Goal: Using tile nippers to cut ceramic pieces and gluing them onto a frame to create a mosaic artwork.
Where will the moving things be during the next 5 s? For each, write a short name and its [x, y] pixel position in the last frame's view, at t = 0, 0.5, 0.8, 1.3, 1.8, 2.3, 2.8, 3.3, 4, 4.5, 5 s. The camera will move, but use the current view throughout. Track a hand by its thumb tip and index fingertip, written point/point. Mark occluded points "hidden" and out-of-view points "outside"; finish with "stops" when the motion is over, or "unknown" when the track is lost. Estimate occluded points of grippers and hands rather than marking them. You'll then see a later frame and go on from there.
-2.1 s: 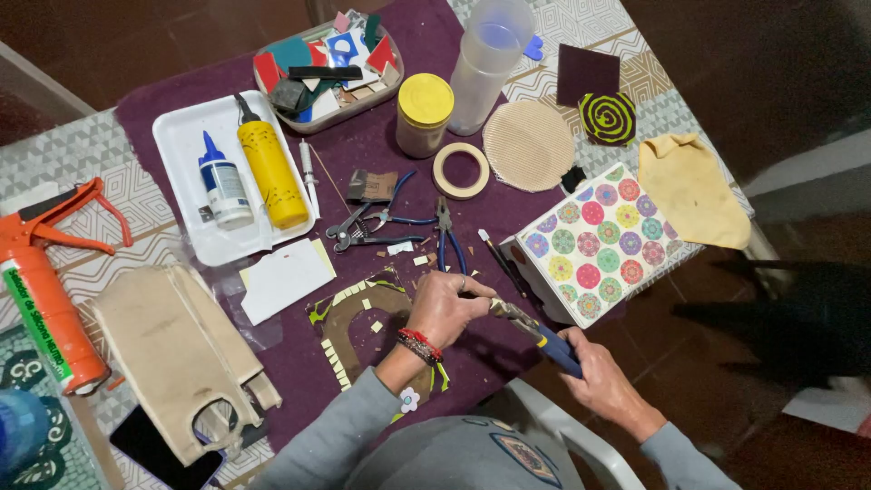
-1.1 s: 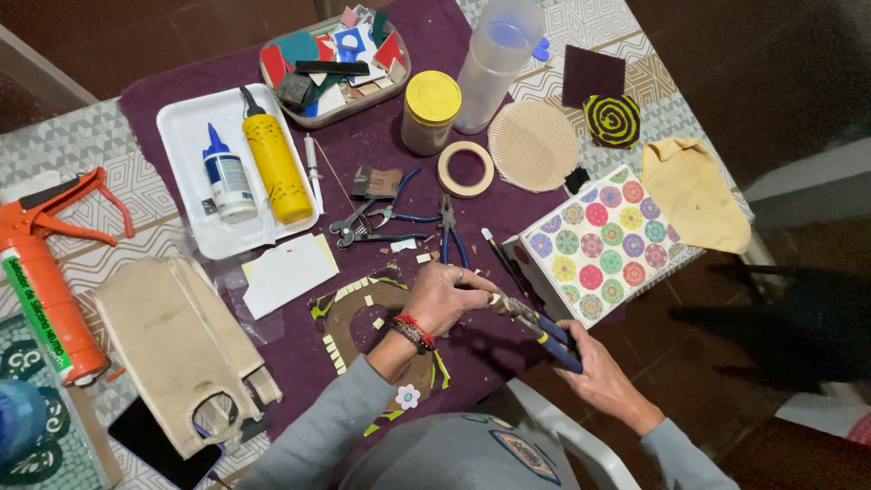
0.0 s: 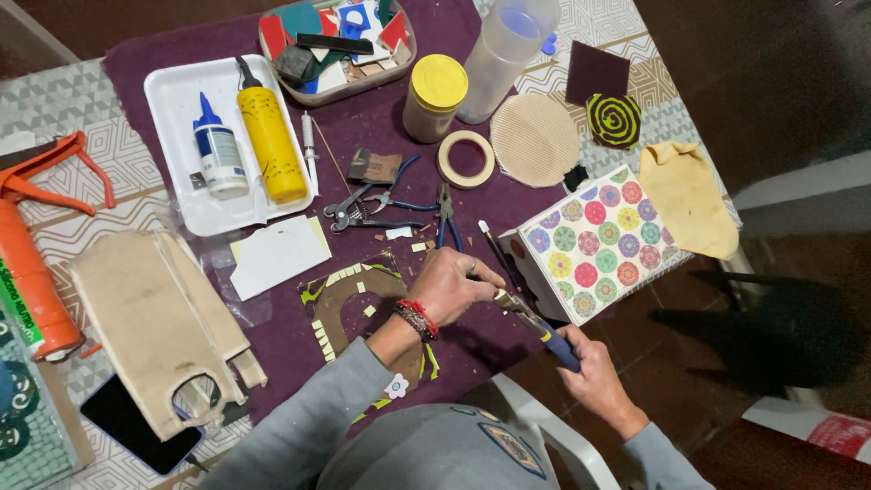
blue-handled tile nippers: [538, 325] [541, 326] [538, 326] [538, 327] [538, 327] [537, 329] [537, 331] [541, 324] [507, 313] [490, 306] [490, 306]
small cream ceramic piece: [499, 294] [501, 296] [499, 297] [500, 299] [500, 300] [502, 301] [502, 300] [502, 296] [380, 312] hidden hidden
left hand: [493, 292]/[498, 285] [495, 298]/[500, 291] [490, 298]/[500, 289] [491, 299]/[498, 291] [493, 298]/[500, 290] [495, 299]/[499, 290] [493, 296]/[501, 289] [491, 294]/[500, 291] [375, 321]/[381, 300] [325, 398]/[324, 389] [331, 394]/[323, 389]
right hand: [566, 369]/[554, 346] [548, 367]/[549, 332] [549, 369]/[546, 335] [551, 367]/[543, 341] [556, 371]/[543, 341] [551, 371]/[543, 343] [555, 369]/[545, 352] [544, 368]/[544, 342] [499, 351]/[541, 331] [483, 353]/[531, 320] [395, 368]/[389, 361]

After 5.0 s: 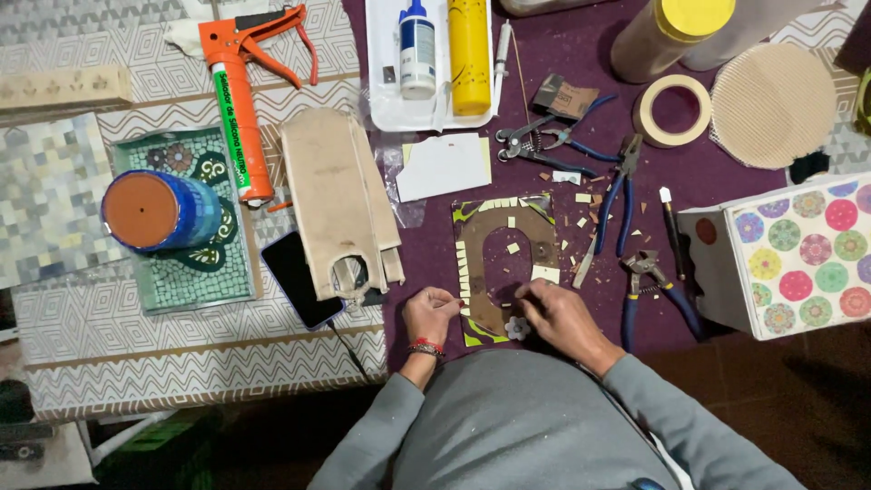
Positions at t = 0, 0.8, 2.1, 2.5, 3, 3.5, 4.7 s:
left hand: [459, 309]/[453, 302] [447, 304]/[443, 297] [443, 306]/[442, 299] [447, 308]/[446, 301] [446, 310]/[446, 302] [446, 309]/[447, 303] [443, 321]/[445, 313]
right hand: [526, 308]/[522, 299] [494, 311]/[489, 289] [499, 311]/[491, 293] [493, 314]/[482, 294] [494, 312]/[486, 291] [494, 314]/[485, 294] [494, 320]/[484, 302]

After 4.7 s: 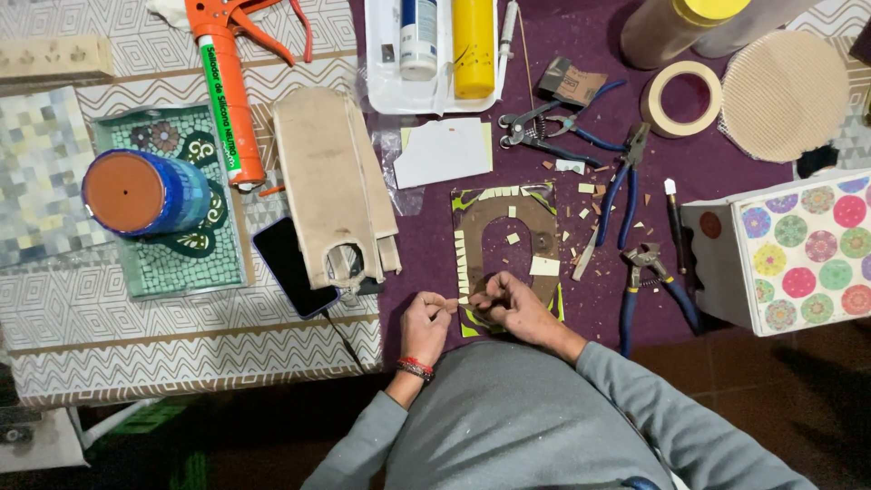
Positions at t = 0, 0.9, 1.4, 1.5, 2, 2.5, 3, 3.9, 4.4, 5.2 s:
blue-handled tile nippers: [649, 276] [649, 276] [649, 276] [649, 276] [649, 276] [649, 276] [649, 276] [674, 306] [682, 299] [685, 296]
small cream ceramic piece: [463, 301] [464, 301] [477, 288] stops
small cream ceramic piece: [513, 238] [513, 238] [513, 238] [513, 238] [513, 238] [516, 244] [574, 269] [627, 261] [649, 258] [658, 250]
left hand: [444, 314]/[446, 306] [445, 319]/[450, 310] [448, 320]/[451, 310] [448, 320]/[451, 310] [450, 292]/[457, 279] [508, 271]/[510, 240] [574, 263]/[573, 254] [626, 265]/[634, 250] [648, 262]/[660, 250] [657, 251]/[671, 245]
right hand: [495, 314]/[486, 296] [496, 315]/[486, 296] [497, 314]/[488, 295] [495, 315]/[486, 296] [536, 257]/[537, 248] [528, 251]/[523, 247] [630, 325]/[687, 301] [716, 378]/[719, 317] [724, 367]/[733, 310] [720, 355]/[731, 329]

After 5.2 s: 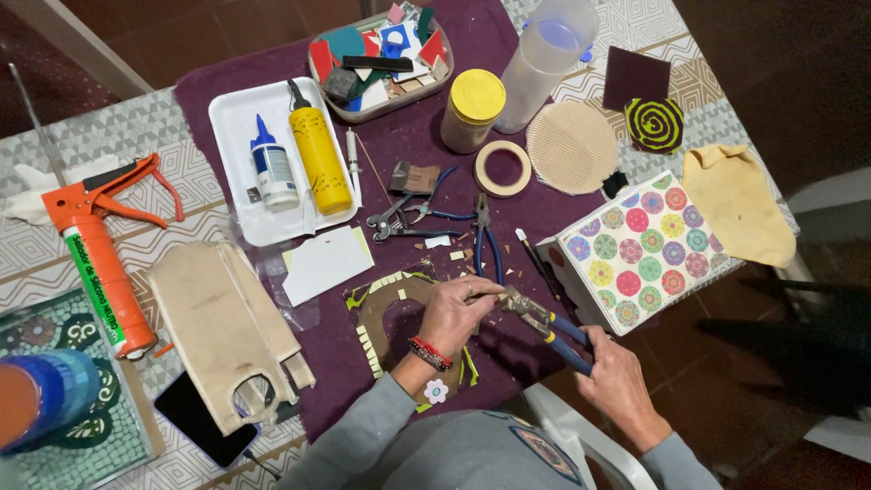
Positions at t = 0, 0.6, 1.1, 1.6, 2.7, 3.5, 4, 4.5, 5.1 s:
right hand: [584, 364]/[583, 339] [583, 366]/[580, 336] [578, 359]/[581, 337] [578, 351]/[583, 336] [583, 358]/[585, 336] [581, 362]/[582, 341] [584, 364]/[587, 348] [579, 366]/[578, 339] [559, 355]/[565, 328]

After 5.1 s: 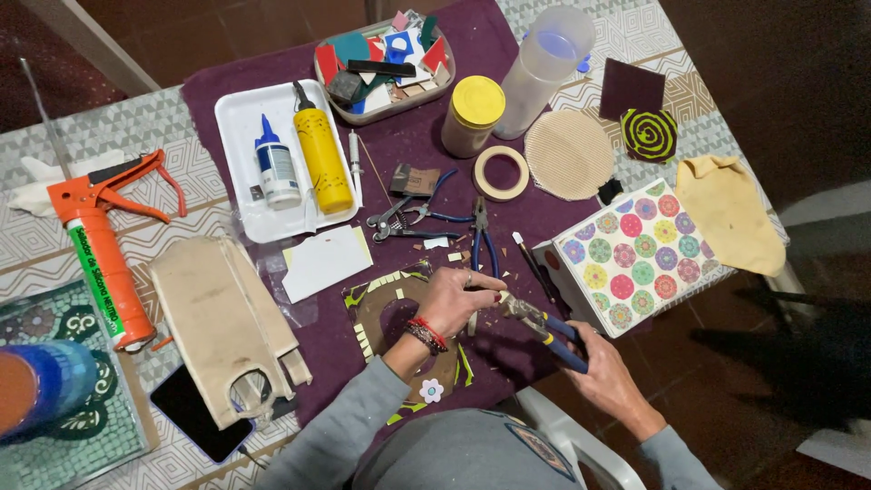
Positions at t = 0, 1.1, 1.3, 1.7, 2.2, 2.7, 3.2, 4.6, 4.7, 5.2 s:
right hand: [555, 356]/[561, 331] [563, 363]/[559, 343] [562, 363]/[560, 343] [560, 363]/[557, 344] [561, 365]/[561, 346] [568, 370]/[562, 355] [559, 368]/[557, 332] [554, 365]/[545, 343] [558, 367]/[547, 348] [558, 369]/[547, 350]

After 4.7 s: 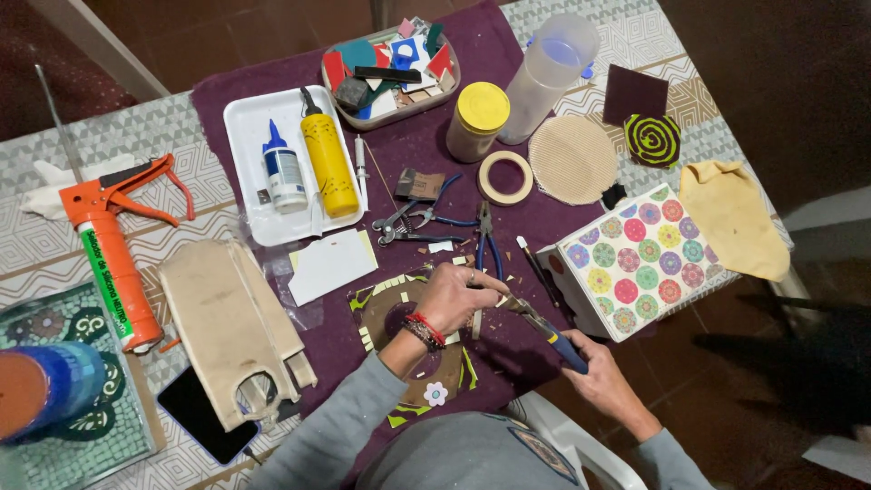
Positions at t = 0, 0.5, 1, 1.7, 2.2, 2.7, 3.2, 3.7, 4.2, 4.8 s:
blue-handled tile nippers: [547, 332] [548, 332] [549, 322] [529, 319] stops
small cream ceramic piece: [502, 299] [502, 300] [464, 267] [406, 326] [423, 312] [433, 303] [432, 300] [431, 299] [429, 301] hidden
left hand: [497, 298]/[502, 290] [497, 298]/[503, 291] [455, 270]/[464, 259] [402, 331]/[402, 324] [414, 317]/[417, 306] [427, 309]/[429, 301] [423, 317]/[423, 309] [425, 317]/[422, 308] [426, 322]/[426, 313] [425, 327]/[428, 323]
right hand: [563, 368]/[553, 349] [564, 370]/[553, 351] [575, 372]/[580, 335] [516, 361]/[570, 332] [457, 335]/[440, 317] [458, 322]/[448, 305] [451, 323]/[440, 303] [450, 324]/[439, 303] [449, 322]/[436, 304] [444, 313]/[427, 300]

